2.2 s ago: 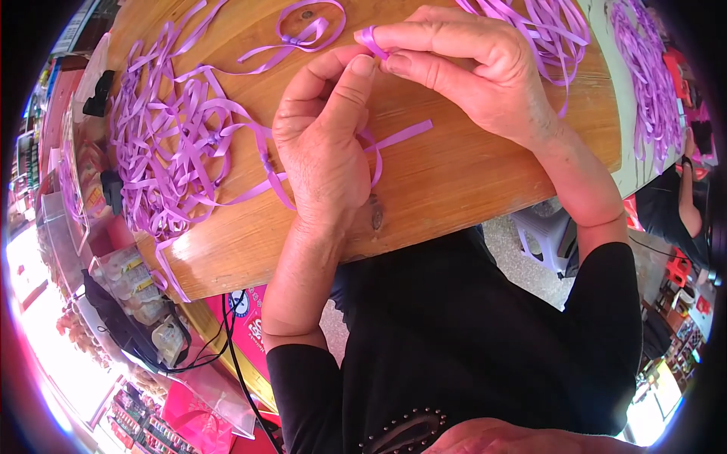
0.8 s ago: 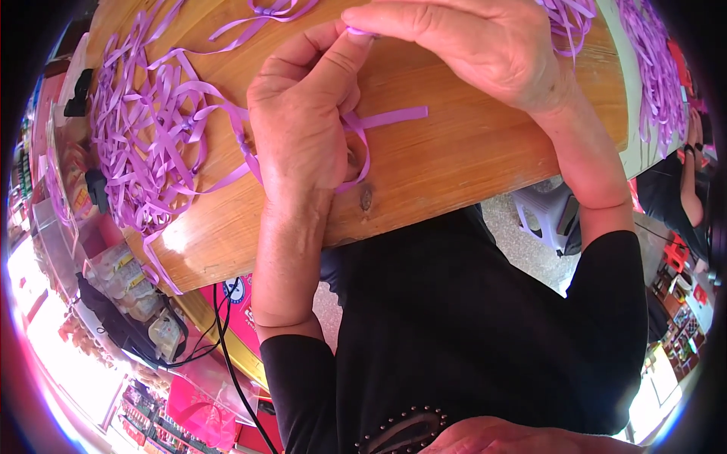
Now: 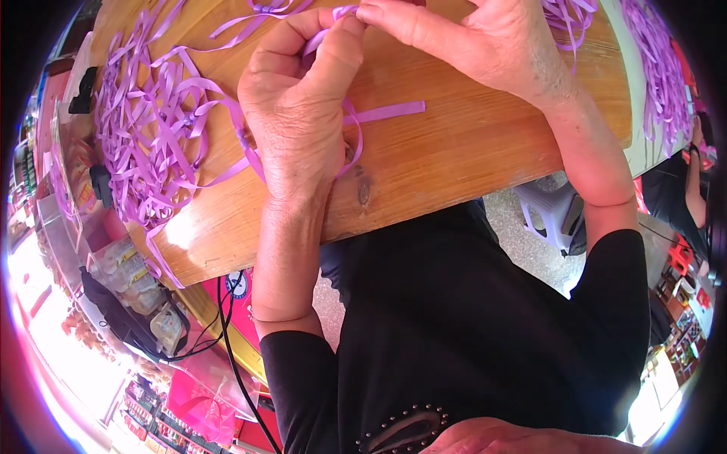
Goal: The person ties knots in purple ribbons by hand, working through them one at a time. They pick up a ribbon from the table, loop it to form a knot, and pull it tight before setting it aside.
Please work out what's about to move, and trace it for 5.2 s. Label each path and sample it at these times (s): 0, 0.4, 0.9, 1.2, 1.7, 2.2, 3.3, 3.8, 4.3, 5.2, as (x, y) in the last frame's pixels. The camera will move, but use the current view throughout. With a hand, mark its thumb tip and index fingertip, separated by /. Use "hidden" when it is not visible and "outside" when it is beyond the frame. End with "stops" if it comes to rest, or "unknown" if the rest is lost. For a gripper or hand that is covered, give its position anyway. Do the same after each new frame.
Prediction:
purple ribbon with plastic clasp: (343, 14) (351, 8) (343, 13) (358, 8) (362, 10) (363, 12) (360, 6) (365, 29) (338, 9) (321, 76)
left hand: (338, 20)/(340, 20) (331, 19)/(349, 15) (327, 19)/(341, 10) (338, 30)/(350, 15) (334, 31)/(338, 22) (340, 36)/(336, 26) (318, 29)/(335, 20) (329, 31)/(339, 25) (301, 36)/(291, 30) unknown
right hand: (385, 15)/(386, 3) (380, 3)/(377, 7) (400, 6)/outside (404, 17)/(396, 3) outside outside outside (389, 5)/outside outside (377, 171)/(344, 147)

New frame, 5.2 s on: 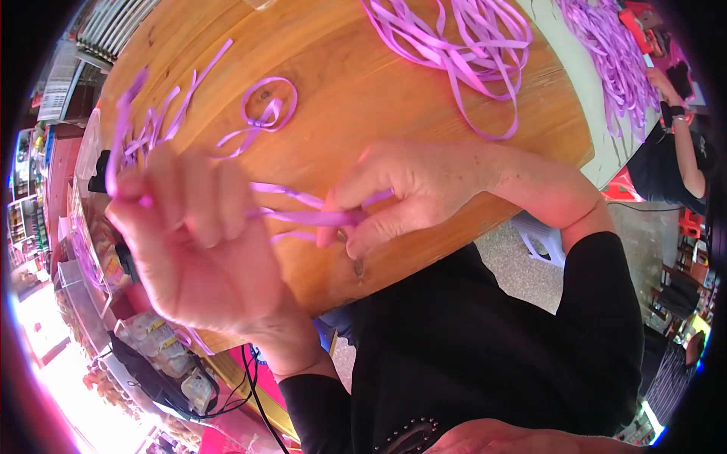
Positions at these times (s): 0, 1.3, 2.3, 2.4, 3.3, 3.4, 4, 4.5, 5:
purple ribbon with plastic clasp: (307, 217) (264, 147) (312, 131) (310, 129) (316, 148) (316, 148) (318, 119) (317, 100) (327, 127)
left hand: (109, 222)/(125, 204) (204, 206)/(200, 197) (299, 150)/(304, 144) (298, 152)/(300, 149) (303, 157)/(302, 152) (306, 154)/(305, 149) (317, 136)/(308, 123) (326, 134)/(320, 120) (336, 142)/(328, 134)
right hand: (358, 257)/(334, 242) (370, 87)/(350, 77) (334, 130)/(316, 112) (335, 119)/(318, 98) (350, 158)/(352, 147) (351, 154)/(357, 146) (351, 129)/(316, 126) (343, 119)/(310, 102) (354, 137)/(333, 125)

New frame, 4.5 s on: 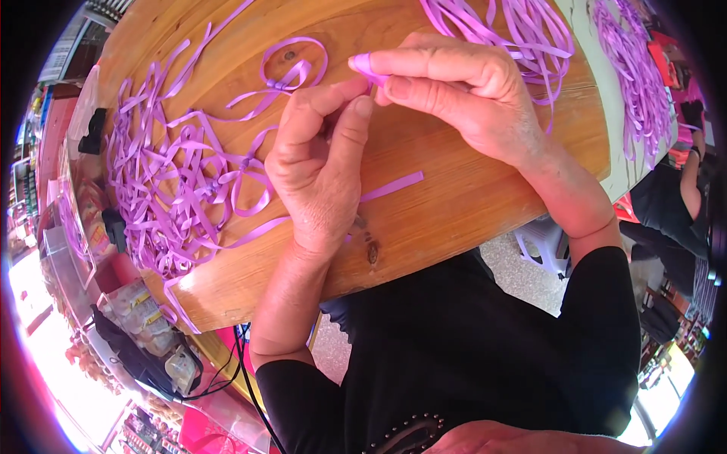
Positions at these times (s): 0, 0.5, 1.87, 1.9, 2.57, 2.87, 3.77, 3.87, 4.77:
purple ribbon with plastic clasp: (363, 66) (366, 99) (376, 110) (377, 109) (374, 100) (370, 95) (385, 97) (385, 98) (377, 106)
left hand: (364, 106)/(361, 89) (372, 117)/(365, 107) (375, 112)/(372, 104) (375, 110)/(370, 103) (357, 117)/(363, 96) (340, 115)/(359, 92) (384, 121)/(376, 91) (382, 117)/(377, 92) (362, 116)/(365, 109)
right hand: (393, 93)/(359, 66) (393, 114)/(377, 97) (412, 102)/(392, 68) (410, 97)/(394, 62) (395, 93)/(389, 100) (408, 112)/(397, 90) (417, 96)/(412, 91) (427, 111)/(424, 108) (417, 107)/(400, 89)

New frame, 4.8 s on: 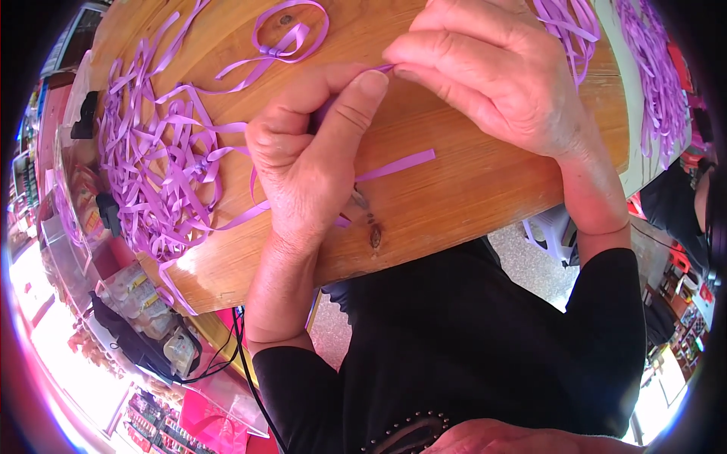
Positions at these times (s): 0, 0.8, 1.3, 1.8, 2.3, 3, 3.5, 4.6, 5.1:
purple ribbon with plastic clasp: (384, 68) (381, 68) (288, 32) (315, 21) (348, 12) outside outside (382, 59) (377, 64)
left hand: (366, 80)/(369, 72) (379, 88)/(376, 69) (293, 71)/(279, 45) (393, 110)/(392, 96) (159, 173)/(158, 160) (120, 276)/(123, 267) (101, 251)/(95, 243) (343, 75)/(351, 58) (335, 90)/(338, 57)
right hand: (432, 71)/(412, 48) (429, 49)/(425, 8) unknown

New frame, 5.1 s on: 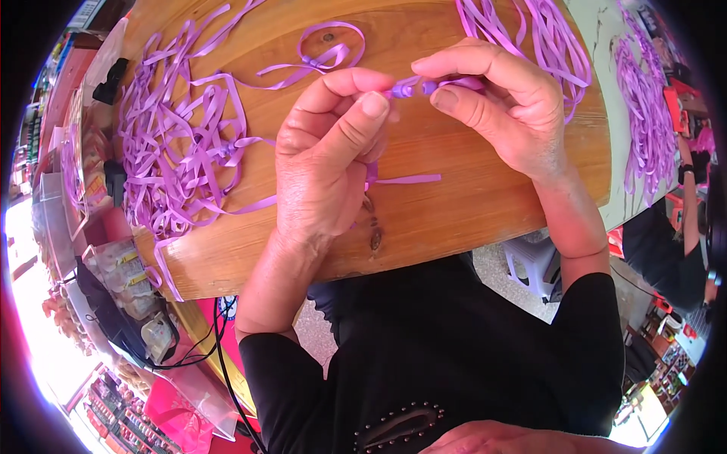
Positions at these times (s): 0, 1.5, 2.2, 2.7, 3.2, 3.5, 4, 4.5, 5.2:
purple ribbon with plastic clasp: (409, 87) (416, 97) (424, 106) (424, 109) (432, 110) (429, 116) (431, 131) (437, 142) (439, 138)
left hand: (376, 100)/(382, 76) (409, 119)/(403, 94) (396, 116)/(406, 100) (396, 120)/(403, 103) (412, 132)/(415, 108) (419, 132)/(421, 103) (420, 145)/(419, 118) (437, 158)/(434, 135) (429, 149)/(425, 131)
right hand: (440, 99)/(422, 69) (446, 107)/(435, 83) (450, 112)/(432, 92) (443, 119)/(429, 90) (448, 116)/(438, 88) (451, 123)/(446, 103) (441, 128)/(442, 114) (450, 154)/(442, 125) (471, 137)/(460, 110)

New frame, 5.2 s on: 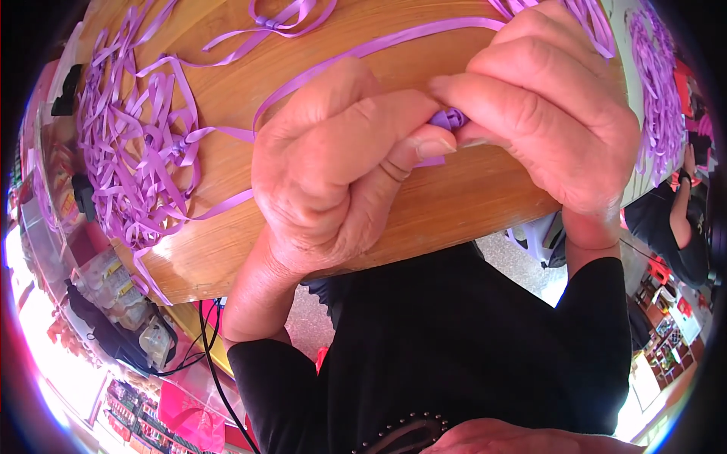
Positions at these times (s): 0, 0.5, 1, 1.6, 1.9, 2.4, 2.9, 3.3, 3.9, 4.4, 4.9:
purple ribbon with plastic clasp: (449, 118) (461, 146) (307, 78) (414, 91) (422, 94) (427, 84) (423, 86) (383, 64) (403, 72) (435, 56) (442, 56)
left hand: (433, 132)/(428, 106) (417, 160)/(432, 126) (409, 179)/(436, 147) (403, 107)/(398, 85) (400, 109)/(396, 82) (402, 104)/(409, 78) (398, 106)/(404, 73) (349, 84)/(358, 51) (367, 84)/(376, 52) (336, 67)/(352, 45) (250, 57)/(280, 24)
right hand: (495, 118)/(480, 79) (473, 159)/(460, 136) (469, 195)/(460, 157) (454, 153)/(409, 85) (462, 99)/(431, 49) (466, 95)/(442, 58) (466, 96)/(442, 57) (482, 56)/(460, 16) (464, 76)/(443, 21) (469, 70)/(456, 42) (473, 65)/(457, 45)

